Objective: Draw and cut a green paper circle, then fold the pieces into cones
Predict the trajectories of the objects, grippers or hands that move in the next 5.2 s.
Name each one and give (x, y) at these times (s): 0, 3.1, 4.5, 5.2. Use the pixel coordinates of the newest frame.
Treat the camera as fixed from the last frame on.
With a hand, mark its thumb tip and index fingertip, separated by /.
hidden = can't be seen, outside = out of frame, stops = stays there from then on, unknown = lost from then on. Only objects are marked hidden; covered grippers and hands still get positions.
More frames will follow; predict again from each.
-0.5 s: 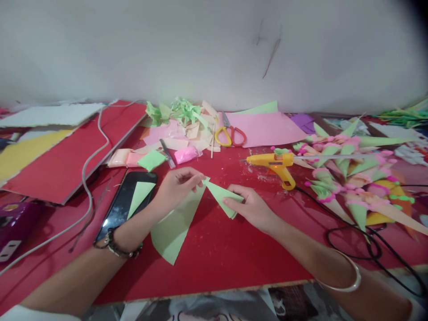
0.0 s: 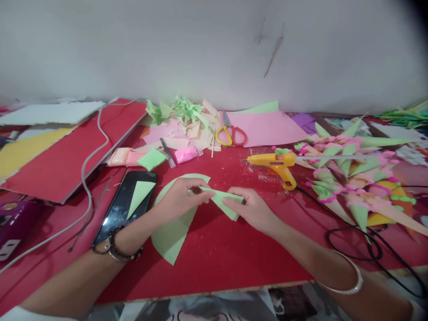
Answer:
folded green paper cone: (226, 202) (202, 181) (188, 130) (192, 136)
scissors with yellow and red handles: (230, 133) hidden (237, 183) (241, 191)
left hand: (214, 192)/(209, 199) (207, 189)/(201, 193) (196, 138)/(187, 153) (202, 145)/(187, 161)

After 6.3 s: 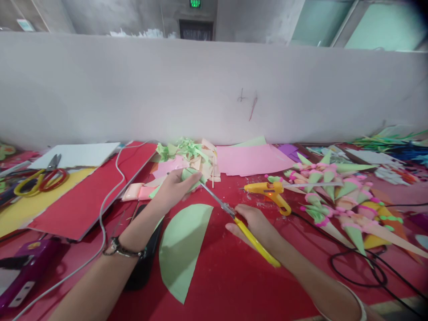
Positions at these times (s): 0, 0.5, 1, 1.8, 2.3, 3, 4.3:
folded green paper cone: (190, 176) (173, 141) (166, 169) (151, 228) stops
scissors with yellow and red handles: (239, 220) (232, 230) (237, 225) (244, 151) (232, 162) (236, 165) (236, 165)
curved green paper piece: (183, 247) (183, 247) (183, 247) (189, 237) (186, 238) (188, 237) (229, 256)
left hand: (200, 174)/(187, 189) (183, 143)/(179, 143) unknown
right hand: (224, 225)/(240, 226) (223, 237)/(239, 232) (229, 234)/(246, 231) (236, 152)/(245, 148) (231, 164)/(236, 164) (203, 224)/(203, 207) (255, 251)/(243, 254)

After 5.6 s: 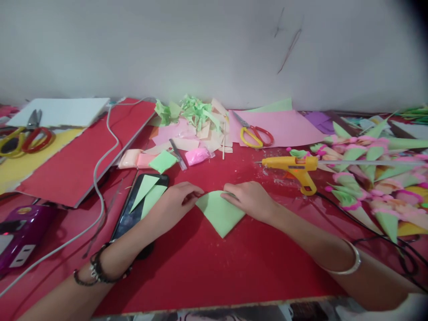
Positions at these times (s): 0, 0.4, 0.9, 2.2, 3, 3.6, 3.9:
curved green paper piece: (221, 211) (221, 211) (221, 211) (217, 204) (217, 204) (218, 208) (218, 208)
left hand: (196, 197)/(204, 196) (198, 199)/(203, 196) (200, 203)/(205, 198) (232, 271)/(240, 226) (239, 283)/(241, 225) (225, 280)/(233, 234) (223, 289)/(230, 237)

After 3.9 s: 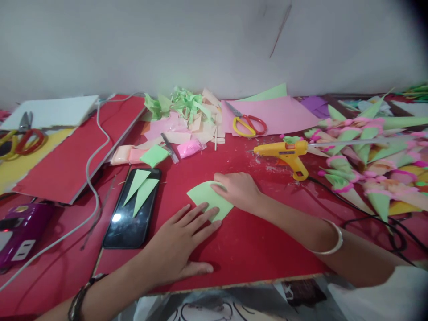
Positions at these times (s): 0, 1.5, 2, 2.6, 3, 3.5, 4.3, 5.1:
curved green paper piece: (210, 198) (216, 197) (219, 179) (223, 202) (229, 210) (229, 211) (256, 216) (255, 213)
green paper quarter circle: hidden hidden hidden hidden hidden hidden (222, 219) (213, 209)
left hand: (214, 272)/(222, 225) (207, 248)/(218, 225) (209, 230)/(212, 216) (201, 202)/(208, 208) (201, 206)/(212, 194) (215, 207)/(219, 190) (217, 209)/(219, 195) (211, 228)/(217, 194)
right hand: (213, 186)/(216, 183) (232, 200)/(224, 181) (237, 196)/(237, 199) (246, 182)/(248, 152) (243, 176)/(239, 173) (248, 196)/(243, 189) (272, 211)/(266, 207) (273, 196)/(267, 195)

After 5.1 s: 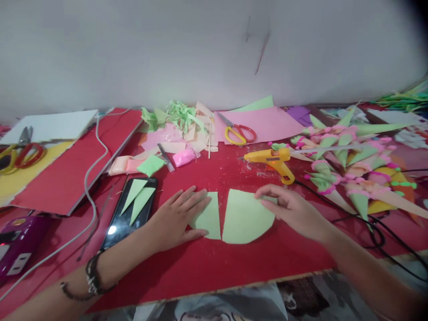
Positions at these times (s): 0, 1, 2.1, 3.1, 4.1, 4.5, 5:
curved green paper piece: (246, 217) (224, 220) (223, 207) (222, 206) (222, 201) stops
green paper quarter circle: (207, 215) (196, 193) stops
left hand: (206, 233)/(211, 201) (226, 246)/(228, 203) (217, 219)/(212, 225) (212, 220)/(203, 228) (199, 234)/(219, 223) (215, 217)/(215, 194) (220, 212)/(211, 213)
right hand: (261, 200)/(256, 199) (244, 226)/(236, 226) (250, 207)/(252, 210) (238, 210)/(244, 214) (246, 209)/(235, 207) (239, 217)/(238, 215) (236, 211)/(239, 216)

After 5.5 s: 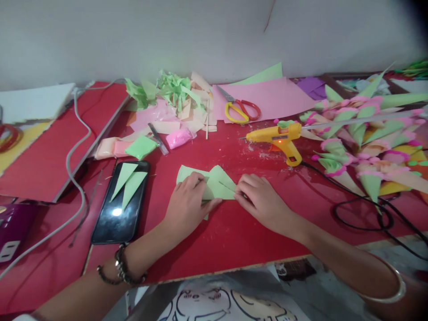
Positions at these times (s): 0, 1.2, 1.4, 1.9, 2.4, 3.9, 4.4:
curved green paper piece: (219, 185) (220, 184) (220, 184) (219, 185) (222, 186) (228, 205) (225, 203)
left hand: (219, 199)/(208, 190) (207, 197)/(201, 201) (208, 198)/(203, 198) (210, 198)/(200, 203) (199, 201)/(200, 193) (216, 230)/(216, 217) (213, 215)/(206, 219)
right hand: (235, 193)/(239, 201) (220, 197)/(236, 195) (222, 198)/(233, 195) (228, 196)/(236, 197) (254, 188)/(253, 191) (233, 217)/(228, 215) (225, 206)/(238, 211)

